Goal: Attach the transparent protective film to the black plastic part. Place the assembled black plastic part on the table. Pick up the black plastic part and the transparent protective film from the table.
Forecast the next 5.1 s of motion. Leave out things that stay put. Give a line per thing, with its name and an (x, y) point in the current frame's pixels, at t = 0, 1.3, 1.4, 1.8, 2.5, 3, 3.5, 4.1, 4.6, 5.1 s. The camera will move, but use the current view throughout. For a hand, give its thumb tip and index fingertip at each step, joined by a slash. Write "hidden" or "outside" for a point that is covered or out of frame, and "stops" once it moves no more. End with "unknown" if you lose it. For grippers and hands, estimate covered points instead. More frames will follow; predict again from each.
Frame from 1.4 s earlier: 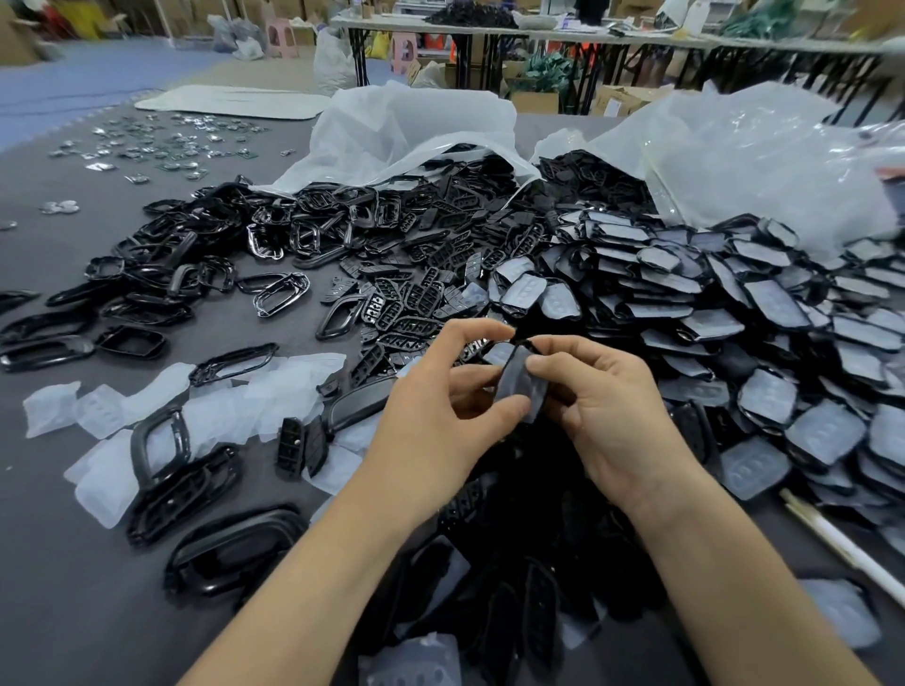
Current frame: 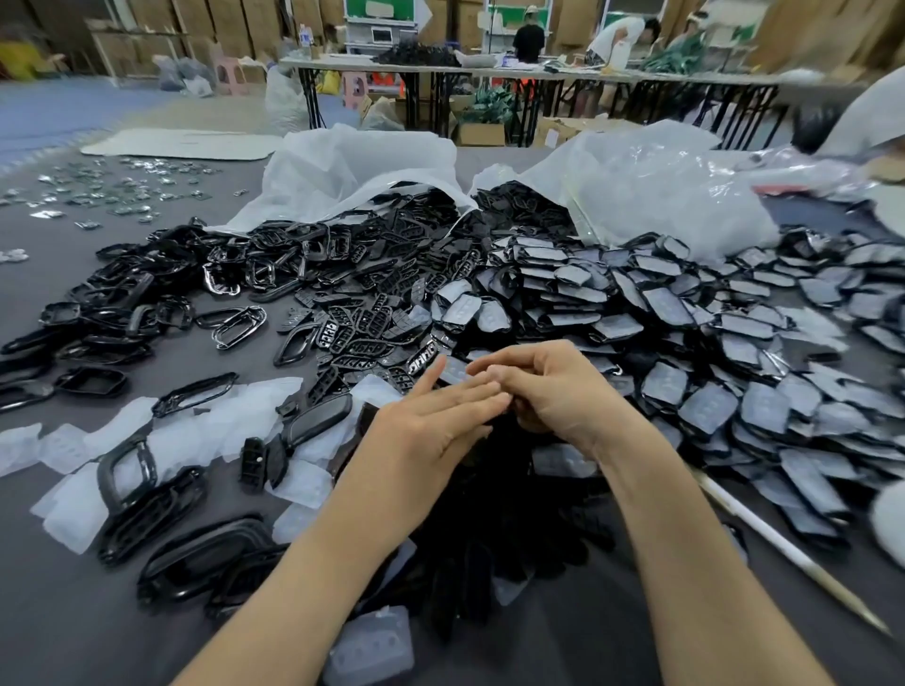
black key fob shell covered with film: (488, 385) (728, 380) (724, 386) hidden hidden hidden hidden hidden hidden hidden
glossy black plastic frame: (239, 327) (239, 327) (239, 327) (239, 327) (239, 327) (239, 327) (245, 321) (258, 317) (297, 328) (412, 309)
black plastic button insert: hidden hidden hidden hidden hidden (351, 377) (407, 382) hidden hidden hidden
glossy black plastic frame: (218, 318) (218, 318) (218, 318) (218, 318) (218, 318) (218, 318) (222, 324) (229, 333) stops
left hand: (481, 422)/(498, 392) (702, 411)/(749, 382) (694, 415)/(737, 389) (384, 369)/(379, 323) (333, 383)/(331, 377) (361, 347)/(363, 347) (228, 326)/(234, 308) (261, 305)/(243, 321) (314, 316)/(280, 317) (407, 314)/(420, 354)
right hand: (486, 369)/(467, 373) (737, 359)/(732, 361) (738, 358)/(746, 374) (540, 391)/(519, 374) (383, 401)/(378, 392) (373, 365)/(367, 373) (421, 374)/(418, 365) (446, 368)/(443, 340) (441, 368)/(440, 341) (447, 315)/(419, 328)

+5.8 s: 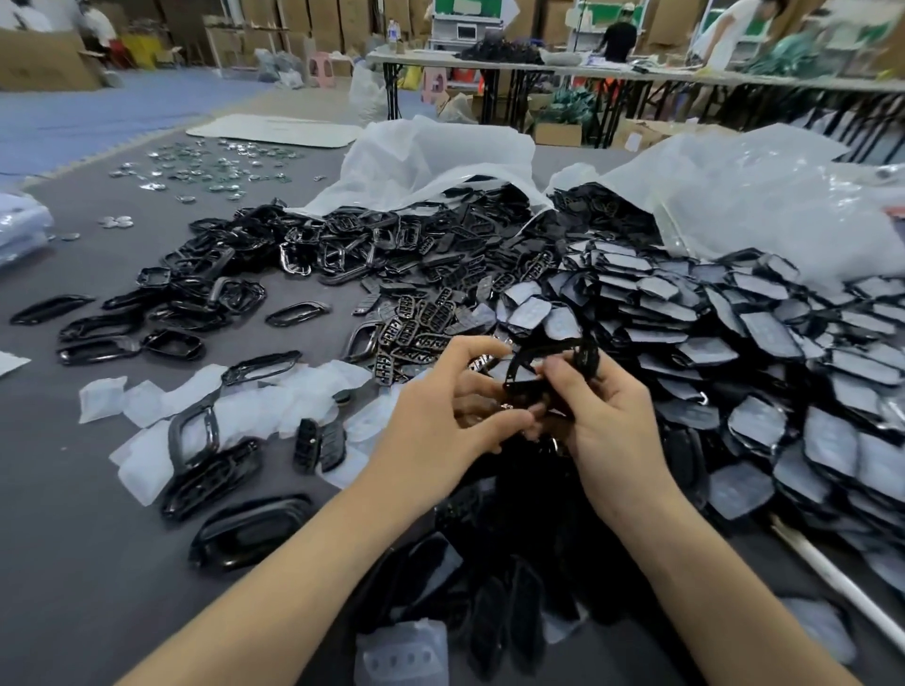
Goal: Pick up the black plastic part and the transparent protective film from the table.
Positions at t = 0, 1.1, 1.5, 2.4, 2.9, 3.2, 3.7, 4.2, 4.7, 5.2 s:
glossy black plastic frame: (544, 371) (494, 348) (489, 367) (486, 392) (495, 394) (507, 401) (519, 409) (516, 413) (512, 411) (510, 407)
black plastic button insert: (559, 368) (520, 373) (552, 364) (532, 357) (522, 362) (528, 356) (537, 364) (522, 403) (516, 408) (511, 407)
left hand: (530, 416)/(517, 355) (486, 358)/(502, 364) (458, 345)/(491, 375) (452, 366)/(488, 363) (464, 365)/(498, 358) (472, 370)/(502, 366) (485, 379)/(511, 380) (499, 380)/(513, 369) (495, 379)/(504, 371) (495, 378)/(513, 364)
right hand: (543, 358)/(537, 371) (539, 362)/(531, 369) (551, 364)/(560, 345) (545, 365)/(559, 348) (545, 361)/(544, 358) (547, 365)/(541, 350) (548, 368)/(545, 344) (524, 398)/(498, 371) (502, 416)/(498, 380) (498, 411)/(498, 384)

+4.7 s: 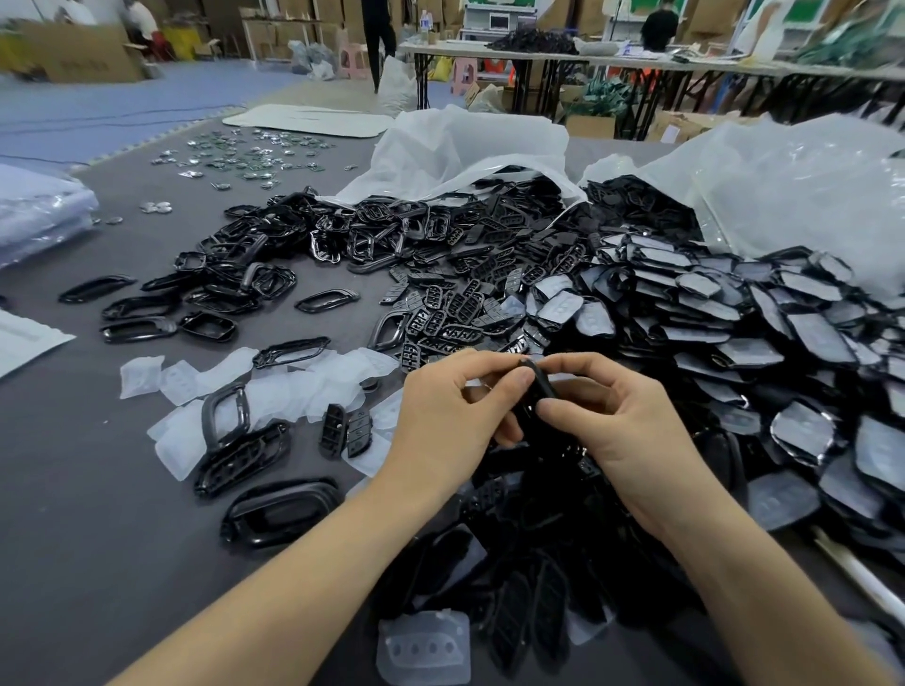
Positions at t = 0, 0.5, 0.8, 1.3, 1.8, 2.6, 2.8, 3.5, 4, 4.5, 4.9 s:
glossy black plastic frame: (542, 405) (540, 401) (544, 387) (545, 370) (547, 350) (444, 331) (381, 310) (434, 317) (527, 394) (532, 401) (534, 399)
black plastic button insert: (546, 402) (542, 401) (542, 390) (542, 373) (547, 353) (444, 331) (381, 309) (434, 315) (527, 391) (532, 398) (534, 396)
translucent protective film: hidden hidden hidden hidden hidden (537, 371) (540, 371) (486, 361) (594, 334) (596, 334) (612, 334)
left hand: (525, 371)/(535, 364) (526, 370)/(545, 357) (527, 370)/(537, 365) (522, 366)/(525, 361) (511, 349)/(527, 350) (435, 329)/(445, 314) (373, 308)/(371, 297) (423, 317)/(432, 302) (515, 385)/(532, 369) (520, 390)/(541, 372) (522, 389)/(542, 369)
right hand: (531, 409)/(529, 373) (527, 404)/(529, 376) (531, 392)/(537, 371) (558, 381)/(553, 349) (569, 380)/(563, 368) (515, 396)/(520, 358) (552, 378)/(543, 358) (499, 346)/(487, 343) (601, 346)/(607, 315) (602, 345)/(599, 335) (596, 345)/(602, 340)

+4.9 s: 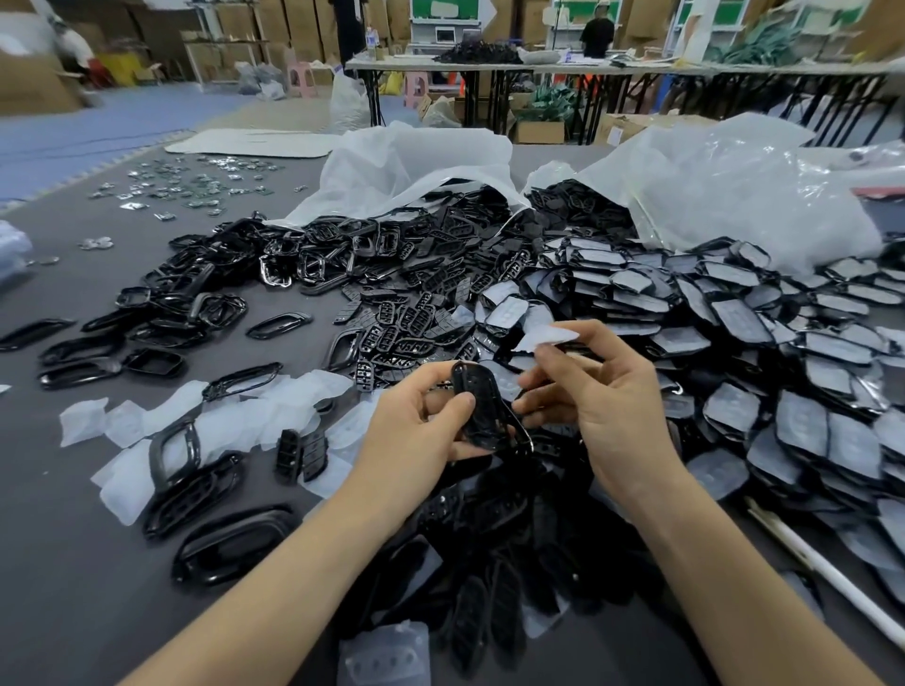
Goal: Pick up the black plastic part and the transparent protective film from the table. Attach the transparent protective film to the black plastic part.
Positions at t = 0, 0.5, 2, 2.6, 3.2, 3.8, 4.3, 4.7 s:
glossy black plastic frame: (482, 405) (484, 406) (479, 397) (492, 403) (504, 405) (507, 409) (506, 400) (490, 397)
translucent protective film: (546, 337) (536, 397) (517, 396) (500, 409) (502, 407) (507, 409) (505, 400) (491, 398)
left hand: (471, 396)/(487, 375) (474, 396)/(491, 377) (473, 389)/(487, 355) (492, 399)/(504, 371) (505, 404)/(515, 366) (497, 408)/(516, 365) (494, 403)/(504, 347) (471, 395)/(488, 362)
right hand: (534, 348)/(537, 343) (515, 374)/(524, 354) (515, 376)/(527, 349) (486, 381)/(500, 378) (495, 384)/(507, 351) (500, 385)/(500, 359) (512, 377)/(506, 357) (509, 381)/(494, 367)

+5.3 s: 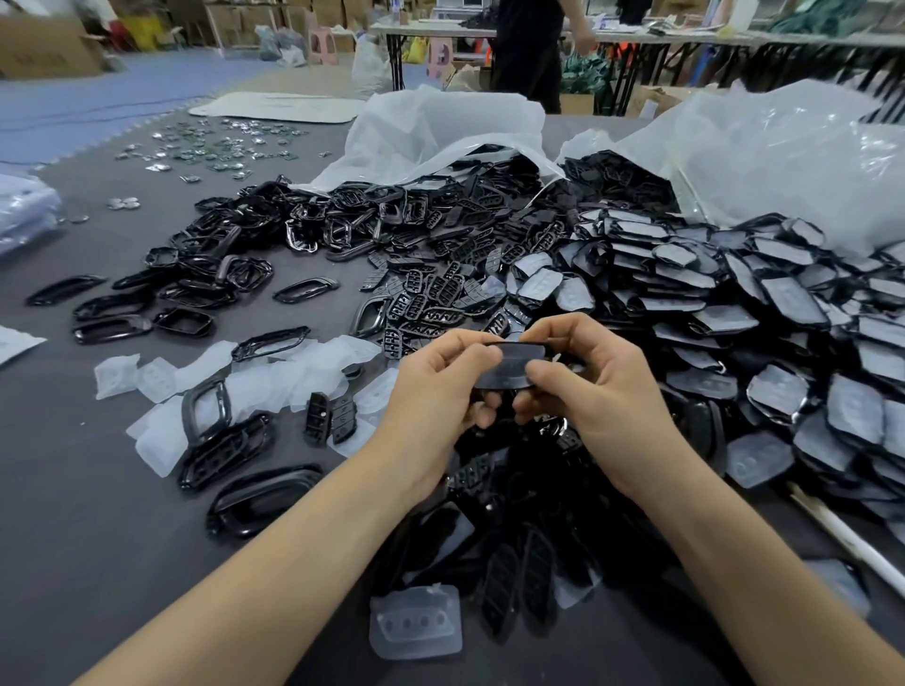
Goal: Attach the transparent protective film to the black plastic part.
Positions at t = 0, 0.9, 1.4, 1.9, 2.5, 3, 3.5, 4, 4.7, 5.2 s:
glossy black plastic frame: (509, 366) (509, 378) (515, 379) (517, 375) (511, 363) (506, 351) (521, 357) (538, 365) (541, 349) (543, 350)
translucent protective film: (509, 366) (514, 379) (521, 381) (521, 375) (513, 363) (509, 351) (524, 357) (510, 376) hidden hidden
left hand: (497, 354)/(509, 352) (506, 357)/(510, 366) (511, 360)/(518, 365) (509, 357)/(518, 364) (504, 350)/(509, 362) (493, 333)/(503, 348) (507, 337)/(519, 310) (536, 373)/(549, 331) (506, 338)/(546, 345) (506, 334)/(552, 344)
right hand: (526, 364)/(524, 346) (513, 361)/(530, 362) (522, 365)/(535, 362) (535, 357)/(528, 357) (537, 338)/(516, 339) (547, 335)/(524, 324) (538, 352)/(535, 340) (575, 344)/(556, 347) (573, 336)/(553, 342) (578, 333)/(555, 340)

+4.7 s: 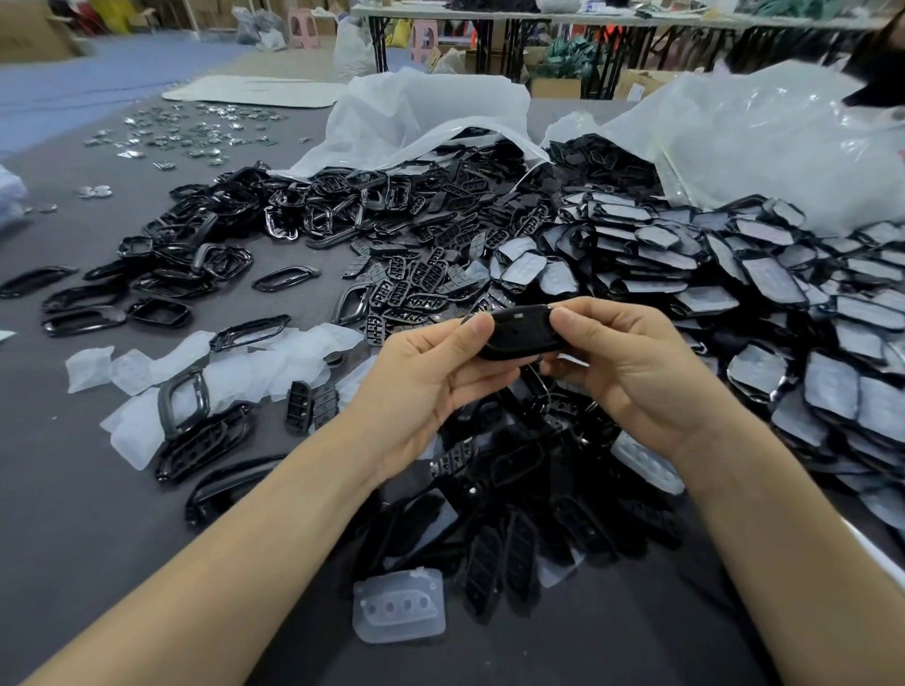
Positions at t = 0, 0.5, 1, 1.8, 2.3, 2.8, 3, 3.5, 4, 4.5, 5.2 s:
glossy black plastic frame: (520, 331) (523, 332) (524, 323) (557, 334) (538, 347) (520, 358) (518, 360) (515, 350) (503, 329) (510, 332) (523, 342)
translucent protective film: hidden hidden hidden (557, 334) (538, 347) (522, 358) (520, 360) (515, 350) (503, 329) (510, 332) (527, 338)
left hand: (485, 321)/(526, 327) (484, 316)/(532, 326) (487, 313)/(513, 325) (511, 351)/(534, 333) (513, 333)/(521, 311) (510, 344)/(526, 356) (508, 347)/(521, 362) (520, 358)/(521, 362) (505, 343)/(508, 345) (511, 348)/(516, 346) (521, 349)/(531, 341)
right hand: (553, 318)/(532, 324) (557, 314)/(535, 323) (564, 304)/(566, 306) (579, 315)/(567, 293) (546, 324)/(551, 320) (526, 319)/(520, 335) (526, 321)/(521, 339) (534, 311)/(521, 343) (509, 358)/(507, 335) (536, 334)/(512, 337) (543, 345)/(547, 360)

